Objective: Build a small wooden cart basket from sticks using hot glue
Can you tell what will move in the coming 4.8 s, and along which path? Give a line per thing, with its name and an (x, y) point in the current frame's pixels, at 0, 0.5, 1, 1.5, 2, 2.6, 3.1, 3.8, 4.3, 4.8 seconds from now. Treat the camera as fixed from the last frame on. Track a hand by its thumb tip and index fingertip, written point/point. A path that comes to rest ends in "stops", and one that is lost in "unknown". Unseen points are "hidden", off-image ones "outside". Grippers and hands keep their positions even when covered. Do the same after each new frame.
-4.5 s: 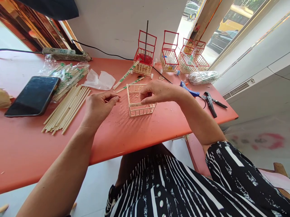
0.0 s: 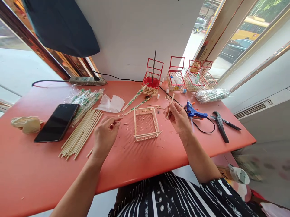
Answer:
short wooden stick piece: (171, 104) (175, 104) (175, 104) (178, 101) (180, 133) (177, 135) (177, 138) stops
left hand: (119, 122)/(123, 120) (121, 121)/(123, 120) (128, 136)/(131, 127) (141, 136)/(145, 124) (132, 138)/(131, 132) (134, 137)/(134, 135) (134, 138)/(135, 137) (136, 138)/(137, 137) (136, 138)/(137, 136) (138, 137)/(139, 133)
right hand: (170, 103)/(169, 109) (174, 101)/(173, 108) (176, 101)/(173, 108) (172, 105)/(175, 108) (163, 130)/(160, 126) (161, 132)/(156, 130) (161, 133)/(157, 130) (161, 133)/(159, 133) (160, 132)/(158, 132) (161, 132)/(157, 128)

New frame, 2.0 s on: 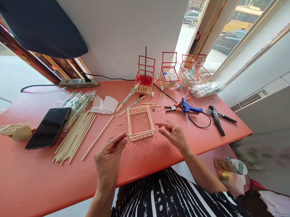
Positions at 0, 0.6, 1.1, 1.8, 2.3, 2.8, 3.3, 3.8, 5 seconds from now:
short wooden stick piece: (174, 129) (172, 132) (171, 134) (171, 134) (171, 134) stops
left hand: (125, 138)/(124, 132) (128, 137)/(128, 134) (128, 137)/(129, 136) (130, 137)/(131, 137) (130, 137)/(131, 135) (131, 136)/(133, 133) (132, 136)/(134, 136) stops
right hand: (157, 127)/(154, 123) (155, 130)/(151, 128) (155, 130)/(151, 128) (154, 130)/(153, 131) (154, 130)/(153, 130) (155, 129)/(151, 126) (154, 130)/(151, 131) stops

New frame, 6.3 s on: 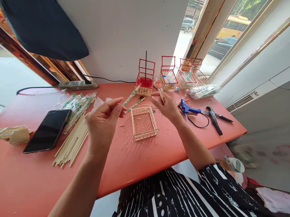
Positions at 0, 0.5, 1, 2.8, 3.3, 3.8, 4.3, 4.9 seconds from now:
short wooden stick piece: (161, 96) (159, 99) hidden hidden (158, 96) (140, 111) (131, 115) (130, 114)
right hand: (150, 98)/(151, 97) (157, 98)/(156, 111) (158, 97)/(158, 102) (163, 99)/(165, 97) (154, 99)/(159, 103) (132, 116)/(138, 117) (125, 118)/(128, 119) (134, 113)/(137, 118)

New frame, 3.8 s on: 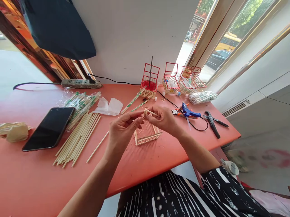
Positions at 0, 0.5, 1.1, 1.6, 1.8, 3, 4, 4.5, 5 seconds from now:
short wooden stick piece: (150, 112) (142, 115) (141, 114) (140, 115) (141, 115) (140, 135) (138, 135) (139, 133) hidden
thin wooden crossbar stick: (150, 137) (150, 137) (150, 137) (150, 137) (150, 137) (150, 137) hidden hidden (146, 128)
left hand: (145, 118)/(144, 112) (139, 115)/(137, 114) (142, 116)/(140, 115) (141, 117)/(140, 116) (143, 117)/(141, 116) (135, 138)/(135, 136) (135, 137)/(136, 132) (137, 136)/(138, 133) (134, 136)/(135, 134)
right hand: (142, 116)/(146, 118) (135, 118)/(137, 119) (145, 114)/(147, 119) (144, 115)/(145, 120) (144, 116)/(145, 121) (145, 135)/(144, 138) (141, 136)/(140, 137) (141, 134)/(142, 136) (168, 122)/(159, 126)

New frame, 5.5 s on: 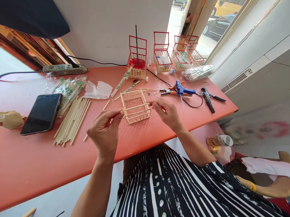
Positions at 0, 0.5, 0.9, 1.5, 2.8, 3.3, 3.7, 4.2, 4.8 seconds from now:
right hand: (152, 103)/(147, 105) (143, 104)/(142, 105) (146, 103)/(145, 105) (148, 103)/(146, 104) (146, 104)/(146, 107) (145, 105)/(145, 107) (146, 105)/(144, 107) (146, 105)/(143, 106) (151, 107)/(147, 105)

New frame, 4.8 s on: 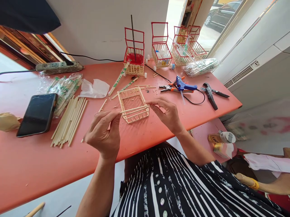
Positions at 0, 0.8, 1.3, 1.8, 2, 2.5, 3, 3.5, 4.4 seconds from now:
right hand: (150, 105)/(145, 103) (149, 107)/(145, 105) (148, 104)/(146, 103) (148, 103)/(145, 103) (148, 103)/(145, 104) (147, 103)/(145, 104) (147, 103)/(144, 103) (152, 110)/(147, 96) (148, 110)/(145, 94)

